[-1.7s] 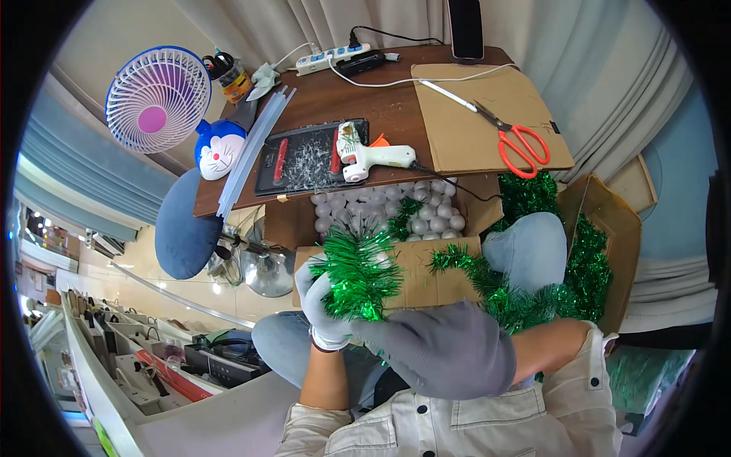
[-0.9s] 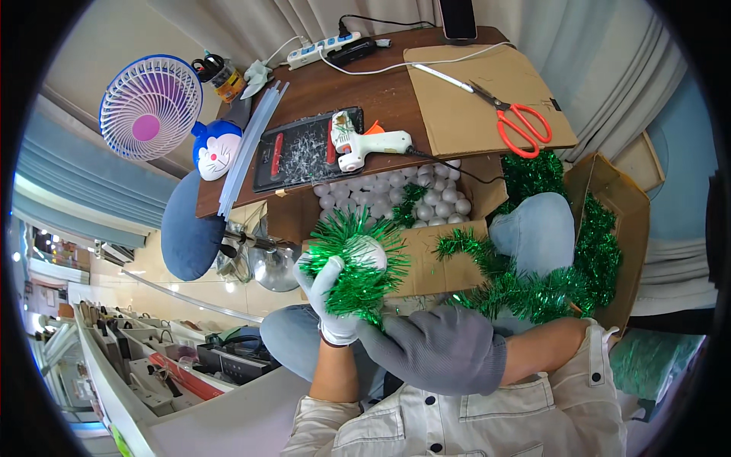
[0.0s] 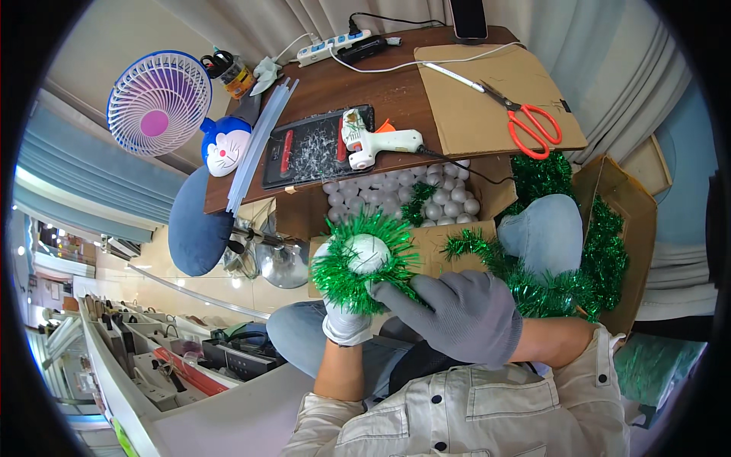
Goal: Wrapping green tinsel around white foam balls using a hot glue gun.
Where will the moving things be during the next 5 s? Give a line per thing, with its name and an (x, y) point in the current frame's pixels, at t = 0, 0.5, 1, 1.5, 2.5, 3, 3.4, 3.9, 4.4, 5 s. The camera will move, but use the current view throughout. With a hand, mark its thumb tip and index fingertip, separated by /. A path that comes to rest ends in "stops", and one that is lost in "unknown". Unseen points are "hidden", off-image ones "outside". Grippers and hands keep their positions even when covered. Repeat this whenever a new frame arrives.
white foam ball wrapped in green tinsel: (365, 258) (377, 250) (364, 254) (370, 255) (387, 252) (393, 249) (396, 257) (377, 244) stops
green tinsel garland: (543, 292) (538, 290) (548, 295) (542, 292) (529, 300) (519, 304) (519, 315) (452, 323) (505, 300) (522, 305)
red-handled scissors: (521, 115) (521, 115) (521, 115) (521, 115) (521, 115) (521, 115) (521, 115) (510, 110) (523, 106) (495, 248)
left hand: (359, 270)/(345, 243) (359, 279)/(360, 240) (336, 267)/(351, 239) (352, 278)/(359, 239) (377, 276)/(375, 239) (374, 279)/(378, 236) (391, 285)/(388, 239) (369, 261)/(367, 234) (364, 250)/(361, 227) (370, 253)/(361, 229)
right hand: (409, 319)/(388, 286) (407, 312)/(386, 280) (418, 296)/(434, 276) (417, 280)/(426, 259) (432, 291)/(421, 271) (428, 283)/(423, 267) (441, 302)/(416, 284) (512, 127)/(515, 112) (532, 120)/(532, 92) (517, 260)/(488, 231)

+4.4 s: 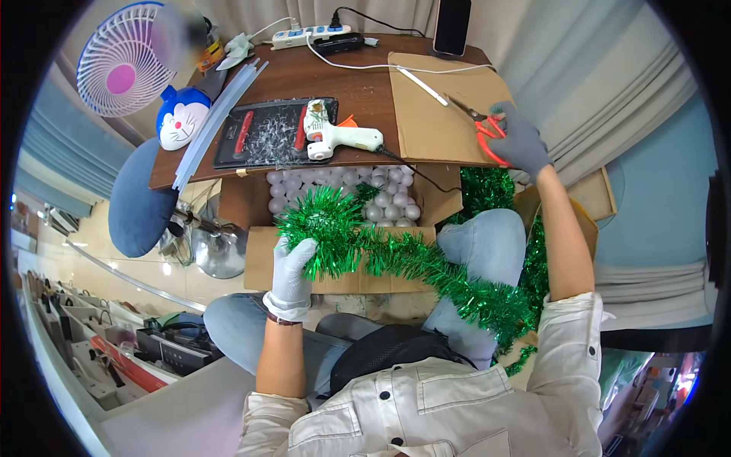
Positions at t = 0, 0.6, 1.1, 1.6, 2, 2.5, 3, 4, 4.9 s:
white foam ball wrapped in green tinsel: (322, 231) (323, 232) (307, 225) (313, 229) (316, 231) (319, 236) (325, 240) (339, 248) (544, 222)
green tinsel garland: (474, 292) (484, 306) (464, 304) stops
red-handled scissors: (484, 123) (445, 250) (469, 211) (480, 137) stops
left hand: (312, 242)/(310, 219) (317, 246)/(309, 221) (300, 248)/(292, 221) (319, 256)/(301, 223) (330, 261)/(303, 216) (340, 266)/(319, 220) (335, 262)/(332, 231) (344, 264)/(345, 238) (302, 218)/(297, 196)
right hand: (491, 138)/(495, 113) (466, 263)/(441, 234) (486, 224)/(472, 187) (414, 240)/(417, 220) (367, 245)/(359, 223) (375, 252)/(335, 228) (364, 247)/(338, 242) (370, 273)/(332, 252) (537, 243)/(563, 196)

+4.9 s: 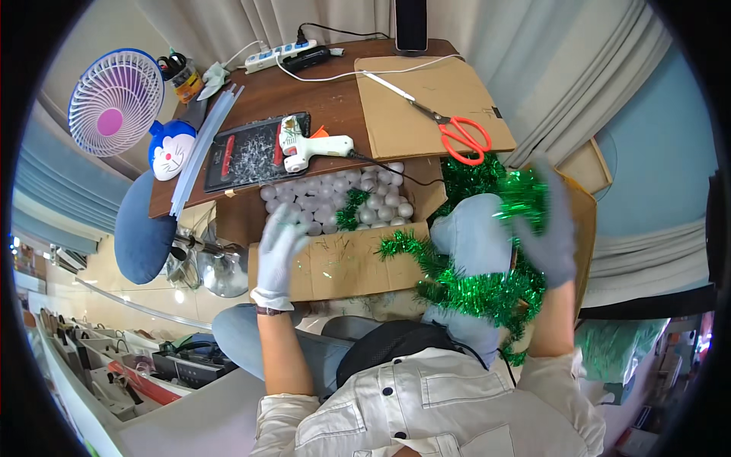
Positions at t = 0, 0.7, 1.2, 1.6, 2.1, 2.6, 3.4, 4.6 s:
white hot glue gun: (307, 145) (307, 145) (307, 145) (304, 144) (370, 143) (448, 226) (405, 246) (401, 252)
white foam ball: hidden hidden (359, 213) (314, 249) (289, 226) (312, 226) (325, 220) (323, 216)
left hand: (290, 228)/(284, 208) (356, 236)/(352, 228) (359, 216)/(350, 204) (301, 273)/(296, 221) (270, 243)/(291, 194) (284, 242)/(307, 197) (305, 228)/(316, 187) (304, 231)/(315, 195)
right hand: (520, 221)/(539, 170) (564, 226)/(577, 207) (441, 179)/(437, 155) (323, 160)/(318, 129) (402, 190)/(379, 176) (456, 270)/(448, 215) (413, 280)/(412, 248) (410, 281)/(412, 248)

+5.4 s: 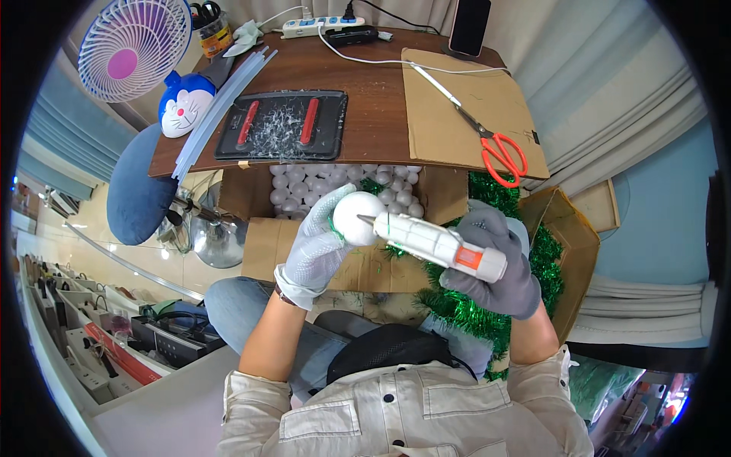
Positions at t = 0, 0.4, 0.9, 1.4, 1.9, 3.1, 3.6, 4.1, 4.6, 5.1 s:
green tinsel garland: (466, 308) (466, 308) (466, 308) (466, 308) (466, 308) (466, 308) (466, 308) (466, 308) (452, 302) (461, 319)
white hot glue gun: (439, 244) (446, 238) (432, 243) (424, 257) (411, 267) (400, 261) (379, 140) (362, 98) stops
white foam ball: (359, 218) (346, 221) (329, 221) (321, 213) (320, 208) (321, 200) (303, 203) (299, 215) (321, 237) (338, 245)
left hand: (346, 237)/(353, 184) (323, 241)/(339, 188) (301, 230)/(327, 199) (294, 232)/(317, 195) (298, 232)/(319, 191) (299, 217)/(317, 184) (279, 217)/(298, 184) (266, 233)/(286, 192) (284, 252)/(314, 202) (301, 250)/(337, 207)
right hand: (440, 281)/(450, 241) (445, 274)/(457, 241) (429, 283)/(444, 251) (423, 295)/(434, 264) (409, 301)/(423, 270) (400, 291)/(415, 261) (389, 178)/(394, 160) (387, 208)/(391, 193) (413, 242)/(400, 225) (429, 291)/(393, 231)

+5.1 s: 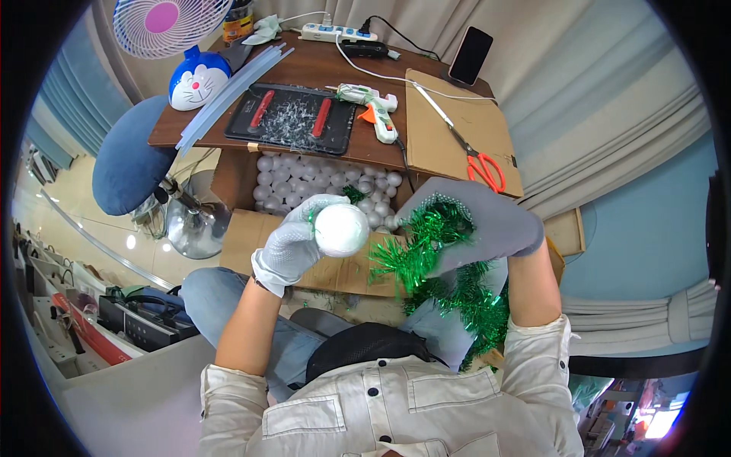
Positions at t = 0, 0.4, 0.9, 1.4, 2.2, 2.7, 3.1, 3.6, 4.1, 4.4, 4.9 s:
green tinsel garland: (463, 288) (453, 283) (446, 289) (437, 295) (441, 294) (438, 296) (432, 296) (419, 305) (416, 300) (417, 301) (461, 293)
white foam ball: (340, 231) (347, 233) (347, 233) (346, 234) (350, 226) (345, 227) (342, 219) (340, 217) (346, 220) (348, 224) (312, 215)
left hand: (309, 229)/(341, 197) (321, 232)/(352, 204) (319, 227)/(351, 206) (317, 224)/(347, 205) (325, 218)/(347, 201) (349, 247)/(350, 201) (341, 241)/(346, 197) (338, 230)/(343, 195) (323, 203)/(338, 196) (328, 218)/(339, 204) (297, 215)/(317, 198)
right hand: (431, 268)/(404, 214) (428, 260)/(400, 221) (405, 224)/(399, 212) (372, 222)/(380, 202) (368, 224)/(381, 195) (369, 224)/(364, 194) (366, 226)/(373, 202) (374, 237)/(359, 211) (365, 233)/(374, 202) (370, 241)/(375, 211) (383, 240)/(376, 193)

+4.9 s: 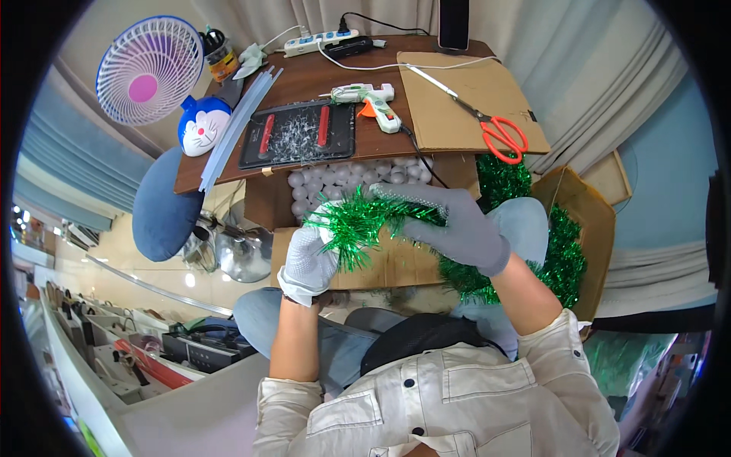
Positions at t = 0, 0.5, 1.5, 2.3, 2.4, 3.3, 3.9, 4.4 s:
green tinsel garland: (466, 278) (518, 272) (370, 261) (422, 286) (421, 287) (440, 276) (422, 278) (405, 259)
white foam ball: (333, 222) (332, 204) (305, 188) (337, 212) (339, 214) (338, 203) (326, 193) (309, 186)
left hand: (318, 225)/(336, 204) (312, 213)/(326, 195) (311, 205)/(278, 191) (323, 232)/(318, 196) (326, 234)/(318, 198) (324, 212)/(326, 190) (306, 201)/(316, 181) (312, 202)/(291, 187)
right hand: (402, 232)/(383, 187) (402, 229)/(369, 196) (386, 288)/(387, 263) (370, 224)/(349, 203) (373, 224)/(353, 204) (363, 197)/(350, 180) (373, 226)/(373, 187) (378, 239)/(376, 199)

